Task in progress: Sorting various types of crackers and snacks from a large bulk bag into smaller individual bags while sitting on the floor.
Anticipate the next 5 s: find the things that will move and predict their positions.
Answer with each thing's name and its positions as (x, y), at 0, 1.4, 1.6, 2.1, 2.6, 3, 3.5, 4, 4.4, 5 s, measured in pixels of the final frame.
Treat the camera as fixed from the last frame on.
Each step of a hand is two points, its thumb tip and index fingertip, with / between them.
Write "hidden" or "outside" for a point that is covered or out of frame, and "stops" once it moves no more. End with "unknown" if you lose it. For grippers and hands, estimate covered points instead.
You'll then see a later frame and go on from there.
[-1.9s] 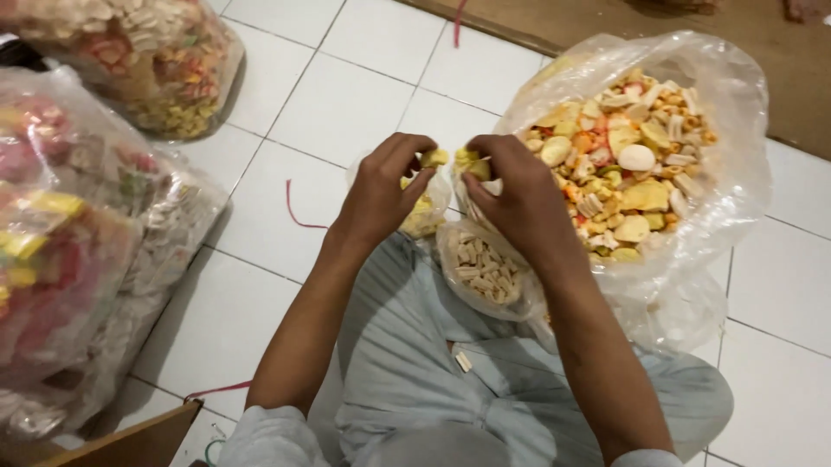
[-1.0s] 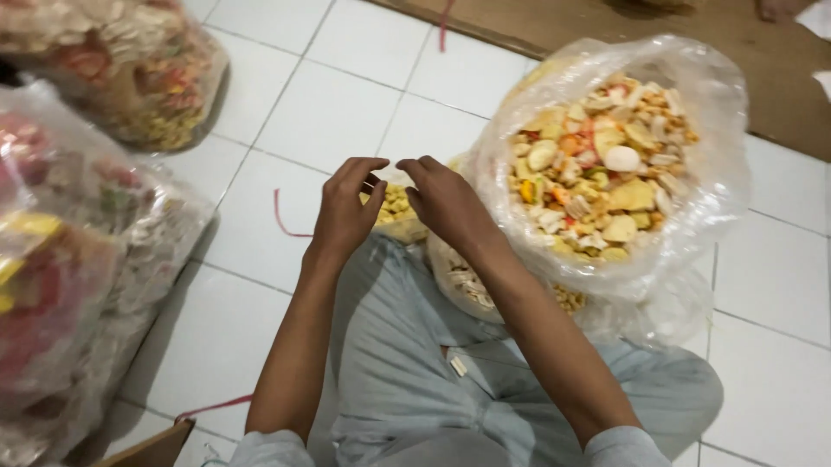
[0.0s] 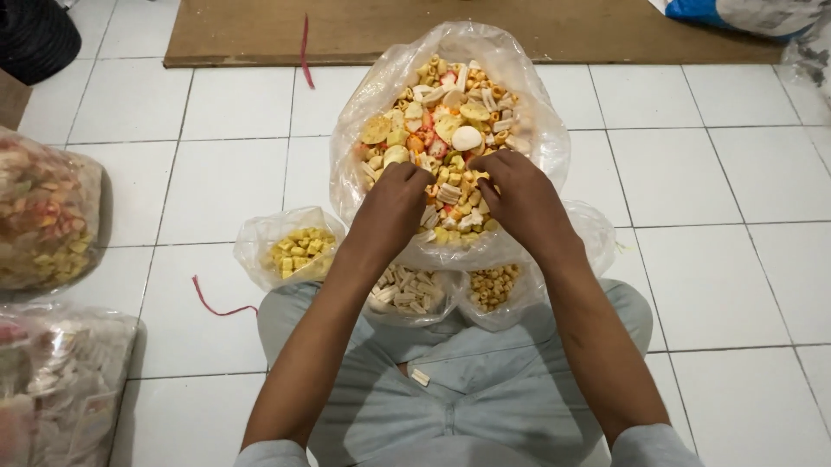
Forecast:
yellow cube snacks: hidden hidden hidden (442, 190) (367, 191) (267, 214) hidden hidden hidden hidden
yellow cube snacks: hidden (470, 168) (473, 168) (480, 174) (420, 176) (286, 213) hidden hidden hidden hidden
left hand: (420, 195)/(430, 185) (450, 195)/(463, 185) (452, 191)/(458, 185) (444, 207)/(437, 186) (374, 199)/(380, 178) (268, 224)/(262, 207) (235, 253)/(234, 232) (302, 211)/(304, 192) (401, 208)/(412, 189) (434, 182)/(437, 177)
right hand: (485, 186)/(475, 169) (478, 181)/(473, 159) (477, 184)/(474, 160) (472, 183)/(472, 160) (417, 185)/(417, 165) (293, 224)/(275, 206) (285, 236)/(268, 224) (335, 200)/(314, 190) (484, 174)/(477, 156) (494, 196)/(491, 177)

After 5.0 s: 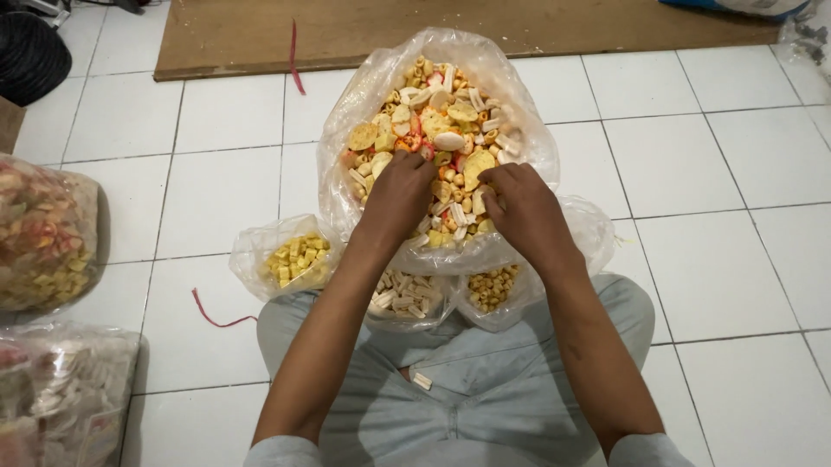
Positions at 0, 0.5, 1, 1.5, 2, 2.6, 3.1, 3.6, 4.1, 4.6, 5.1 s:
yellow cube snacks: hidden hidden hidden hidden hidden hidden (424, 168) (419, 190) (406, 186) (261, 229) hidden
yellow cube snacks: hidden hidden hidden hidden hidden hidden hidden hidden (441, 186) (282, 227) hidden
round white cracker: (449, 141) (449, 141) (449, 141) (449, 141) (449, 141) (458, 172) (459, 174) (452, 172) (445, 170) (438, 168) (438, 168)
left hand: (427, 184)/(429, 180) (431, 177)/(434, 180) (433, 179)/(438, 185) (433, 182)/(436, 187) (419, 173)/(431, 165) (413, 168)/(421, 154) (423, 183)/(433, 163) (411, 207)/(423, 188) (403, 202)/(406, 176) (268, 242)/(257, 219) (233, 264)/(226, 241)
right hand: (487, 197)/(483, 178) (487, 202)/(488, 184) (489, 203)/(490, 185) (488, 205)/(490, 187) (481, 199)/(482, 178) (475, 203)/(476, 185) (468, 204)/(461, 193) (433, 200)/(436, 192) (439, 193)/(441, 172) (292, 231)/(279, 218) (269, 241)/(250, 226)

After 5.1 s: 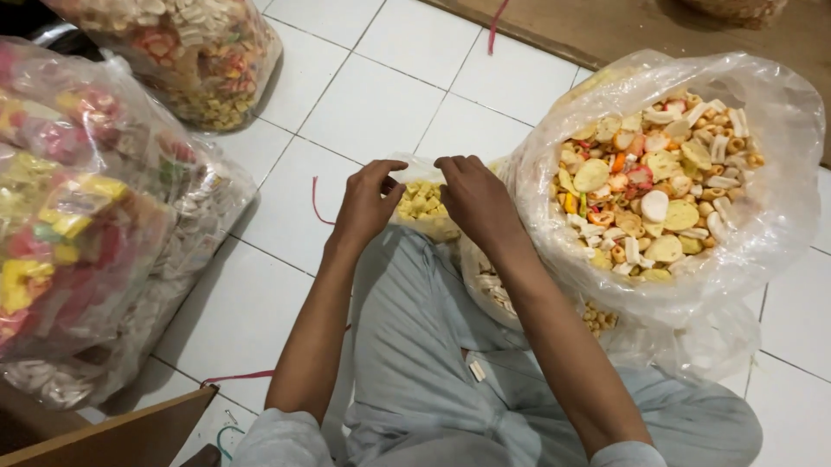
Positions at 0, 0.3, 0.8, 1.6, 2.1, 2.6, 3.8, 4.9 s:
left hand: (399, 191)/(404, 167) (435, 179)/(445, 160) (594, 208)/(626, 191) (652, 243)/(671, 238) (662, 206)/(669, 206) (623, 221)/(629, 218) (640, 228)/(658, 220) (446, 189)/(459, 162)
right hand: (446, 188)/(440, 167) (463, 183)/(454, 178) (687, 214)/(687, 192) (726, 278)/(705, 251) (724, 284)/(708, 262) (718, 268)/(709, 259) (695, 230)/(705, 222) (482, 190)/(484, 166)

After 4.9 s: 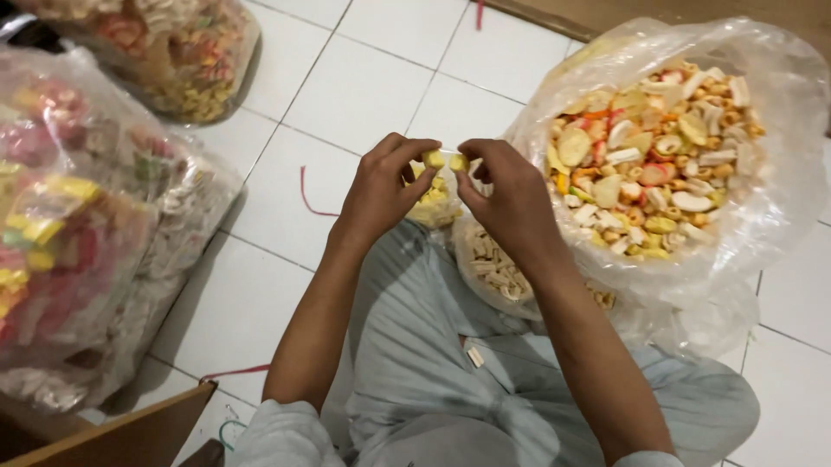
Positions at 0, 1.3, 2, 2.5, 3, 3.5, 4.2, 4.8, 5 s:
white ridged stick crackers: hidden hidden hidden hidden (612, 222) (528, 269) hidden hidden hidden
white ridged stick crackers: hidden hidden hidden hidden (670, 261) (562, 298) hidden hidden hidden
left hand: (427, 173)/(438, 145) (564, 200)/(588, 180) (590, 219)/(583, 213) (582, 221)/(584, 213) (597, 237)/(615, 225) (516, 268)/(530, 259) (585, 230)/(603, 227) (566, 217)/(569, 212) (568, 217)/(573, 211)
right hand: (462, 172)/(462, 147) (616, 184)/(617, 161) (609, 250)/(609, 225) (629, 253)/(633, 233) (673, 275)/(690, 261) (563, 304)/(557, 283) (640, 276)/(642, 258) (598, 237)/(597, 220) (588, 235)/(592, 226)

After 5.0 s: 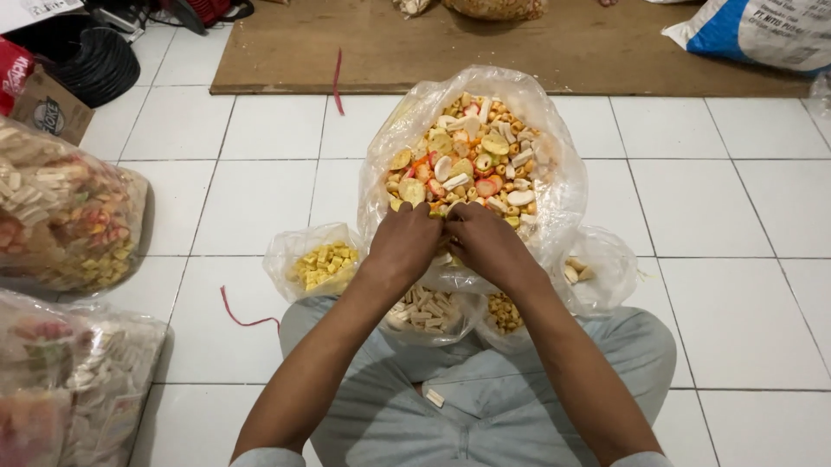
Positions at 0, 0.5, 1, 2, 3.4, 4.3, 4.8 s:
white ridged stick crackers: hidden hidden (444, 213) (407, 299) hidden hidden hidden
white ridged stick crackers: hidden hidden (454, 227) (444, 305) hidden hidden hidden
left hand: (427, 241)/(430, 234) (429, 238)/(432, 234) (426, 236)/(437, 220) (398, 309)/(408, 291) (429, 258)/(439, 251) (434, 252)/(442, 236) (433, 250)/(442, 236)
right hand: (451, 248)/(452, 240) (450, 246)/(458, 244) (459, 238)/(457, 223) (445, 311)/(441, 295) (495, 262)/(485, 246) (495, 262)/(488, 248) (498, 254)/(488, 241)

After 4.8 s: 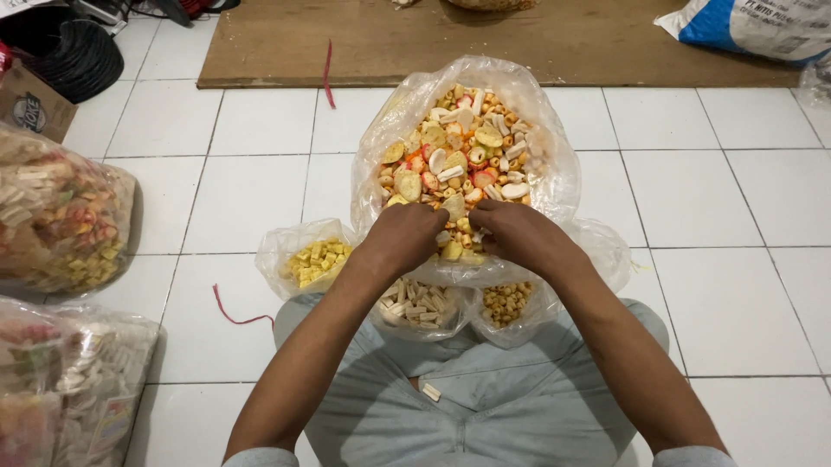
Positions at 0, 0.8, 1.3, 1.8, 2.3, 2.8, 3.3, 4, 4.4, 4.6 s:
white ridged stick crackers: hidden (431, 219) (406, 285) (389, 294) hidden hidden hidden hidden hidden hidden
white ridged stick crackers: (475, 230) (471, 198) (435, 279) (425, 292) hidden hidden hidden hidden hidden hidden
left hand: (425, 241)/(435, 227) (427, 231)/(426, 216) (401, 293)/(405, 281) (384, 299)/(389, 290) (405, 304)/(413, 295) (437, 230)/(442, 218) (437, 177)/(441, 171) stops
right hand: (491, 244)/(481, 231) (481, 205)/(476, 188) (451, 282)/(440, 267) (427, 299)/(419, 280) (440, 305)/(434, 296) (486, 210)/(484, 197) (513, 156)/(508, 143) (505, 169)/(504, 156) (499, 170)/(497, 153) (498, 172)/(496, 161)

